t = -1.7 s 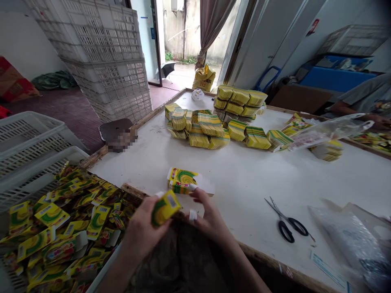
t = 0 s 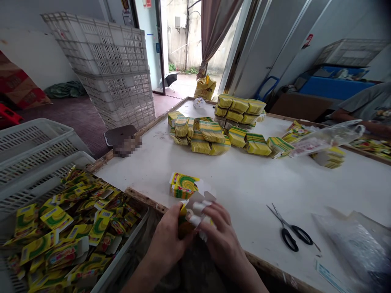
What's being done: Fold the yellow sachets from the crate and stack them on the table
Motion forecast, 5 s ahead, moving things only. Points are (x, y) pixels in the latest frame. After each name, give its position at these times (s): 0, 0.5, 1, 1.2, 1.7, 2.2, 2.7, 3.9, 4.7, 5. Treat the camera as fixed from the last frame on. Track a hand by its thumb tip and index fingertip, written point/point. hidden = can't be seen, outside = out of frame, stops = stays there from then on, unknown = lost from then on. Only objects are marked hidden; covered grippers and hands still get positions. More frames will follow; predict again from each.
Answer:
yellow and green carton: (189, 217) (195, 229) (190, 224) (194, 221) (189, 220) hidden hidden hidden hidden hidden
yellow and green carton: (187, 184) (187, 184) (187, 184) (187, 184) (187, 184) (185, 183) (167, 211) (190, 232) (192, 225) (186, 228)
left hand: (193, 233)/(184, 204) (196, 242)/(193, 213) (195, 240)/(191, 210) (190, 235)/(188, 210) (188, 231)/(188, 209) (130, 212)/(144, 203) (147, 217)/(163, 200) (193, 243)/(189, 213) (186, 235)/(186, 211) (187, 239)/(185, 216)
right hand: (203, 226)/(198, 214) (196, 218)/(187, 215) (193, 231)/(187, 207) (203, 224)/(197, 202) (198, 230)/(193, 218) (199, 195)/(195, 182) (182, 225)/(183, 201) (200, 224)/(207, 199) (198, 230)/(196, 205) (196, 237)/(186, 226)

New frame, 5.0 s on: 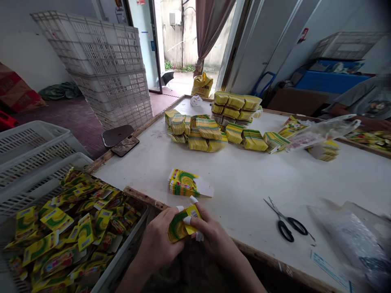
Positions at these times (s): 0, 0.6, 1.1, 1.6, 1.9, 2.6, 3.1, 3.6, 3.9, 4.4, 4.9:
yellow and green carton: (184, 223) (126, 207) (124, 204) stops
yellow and green carton: (186, 181) (186, 181) (180, 186) (166, 213) (179, 211) (191, 232) (187, 225) (182, 223) (181, 218) (167, 210) (84, 221)
left hand: (185, 234)/(183, 211) (129, 214)/(140, 199) (150, 212)/(160, 199) (150, 212)/(166, 204) (155, 210)/(168, 202) (188, 244)/(193, 214) (186, 233)/(181, 204) (182, 235)/(181, 208) (184, 229)/(178, 199) (168, 219)/(155, 196) (141, 209)/(154, 203)
right hand: (194, 231)/(184, 222) (193, 198)/(194, 182) (192, 203)/(191, 184) (172, 232)/(175, 213) (194, 214)/(188, 214) (190, 220)/(183, 208) (190, 225)/(183, 204) (192, 234)/(183, 234) (187, 228)/(181, 219) (182, 219)/(186, 191) (198, 193)/(194, 177)

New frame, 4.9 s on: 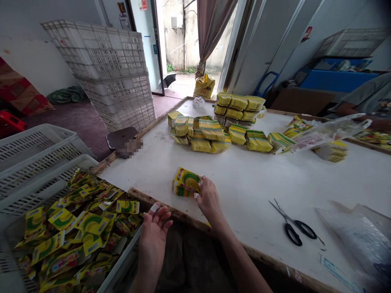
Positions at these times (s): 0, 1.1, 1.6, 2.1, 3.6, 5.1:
yellow and green carton: (189, 180) (178, 225) (188, 224) (193, 228) hidden hidden
yellow and green carton: hidden (190, 182) (190, 182) (190, 182) (188, 182) (183, 229)
left hand: (147, 210)/(159, 204) (149, 217)/(173, 204) (188, 236)/(183, 205) (192, 245)/(192, 219) (148, 213)/(156, 207) (189, 248)/(181, 208)
right hand: (202, 195)/(198, 178) (202, 220)/(192, 222) (197, 216)/(192, 200) (195, 229)/(188, 207) (201, 193)/(196, 181) (197, 226)/(190, 219)

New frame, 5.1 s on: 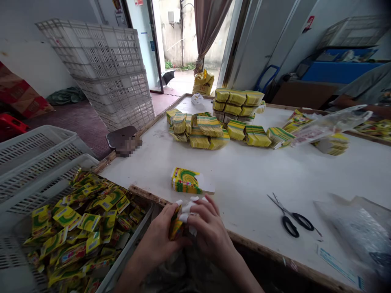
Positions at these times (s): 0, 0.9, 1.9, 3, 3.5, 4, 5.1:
yellow and green carton: (180, 221) (185, 222) (184, 215) (109, 197) stops
yellow and green carton: (188, 179) (188, 179) (188, 179) (161, 208) (163, 215) (180, 221) (190, 225)
left hand: (187, 240)/(179, 203) (187, 226)/(185, 212) (185, 226)/(181, 204) (147, 213)/(162, 195) (142, 219)/(166, 207) (150, 226)/(164, 197) (192, 231)/(185, 202)
right hand: (194, 220)/(186, 213) (181, 226)/(181, 202) (187, 227)/(183, 205) (180, 220)/(182, 195) (171, 240)/(174, 218) (197, 215)/(190, 218) (193, 228)/(185, 205)

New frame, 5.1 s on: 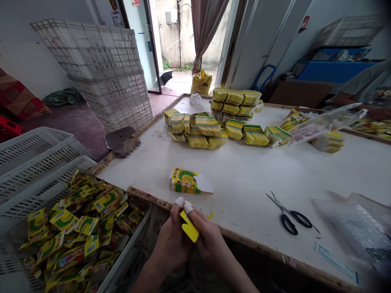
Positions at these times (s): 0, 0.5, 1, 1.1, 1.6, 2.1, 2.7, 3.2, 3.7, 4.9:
yellow and green carton: (189, 225) (187, 221) (185, 216) (183, 216) hidden hidden hidden hidden hidden hidden
yellow and green carton: (187, 179) (187, 179) (187, 179) (187, 179) (184, 179) (163, 208) (149, 224) (181, 207) (175, 214) (193, 226)
left hand: (191, 232)/(183, 203) (184, 233)/(184, 210) (183, 230)/(182, 208) (185, 230)/(181, 207) (131, 211)/(143, 203) (138, 215)/(158, 197) (140, 215)/(156, 212) (173, 210)/(177, 205) (167, 206)/(169, 204) (189, 238)/(193, 214)
right hand: (192, 229)/(184, 206) (202, 225)/(188, 216) (193, 225)/(185, 213) (191, 222)/(189, 201) (200, 190)/(194, 176) (181, 218)/(180, 198) (164, 263)/(162, 230) (188, 223)/(185, 214) (186, 226)/(185, 225) (193, 224)/(182, 211)

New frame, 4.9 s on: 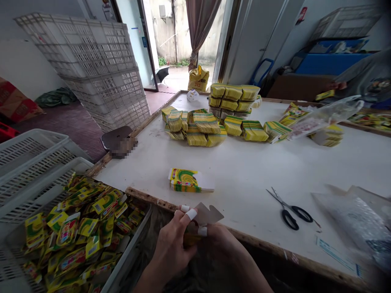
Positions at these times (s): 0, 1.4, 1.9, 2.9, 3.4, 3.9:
yellow and green carton: (194, 227) (185, 219) hidden hidden hidden hidden
yellow and green carton: (186, 178) (186, 178) (184, 177) (175, 210) (182, 224) (197, 233)
left hand: (190, 238)/(194, 213) (188, 231)/(180, 205) (117, 215)/(129, 212) (159, 211)/(167, 204) (184, 253)/(178, 204) (200, 242)/(192, 212)
right hand: (194, 225)/(182, 211) (190, 228)/(186, 204) (199, 187)/(192, 175) (179, 227)/(184, 214) (194, 231)/(189, 237) (195, 222)/(188, 206)

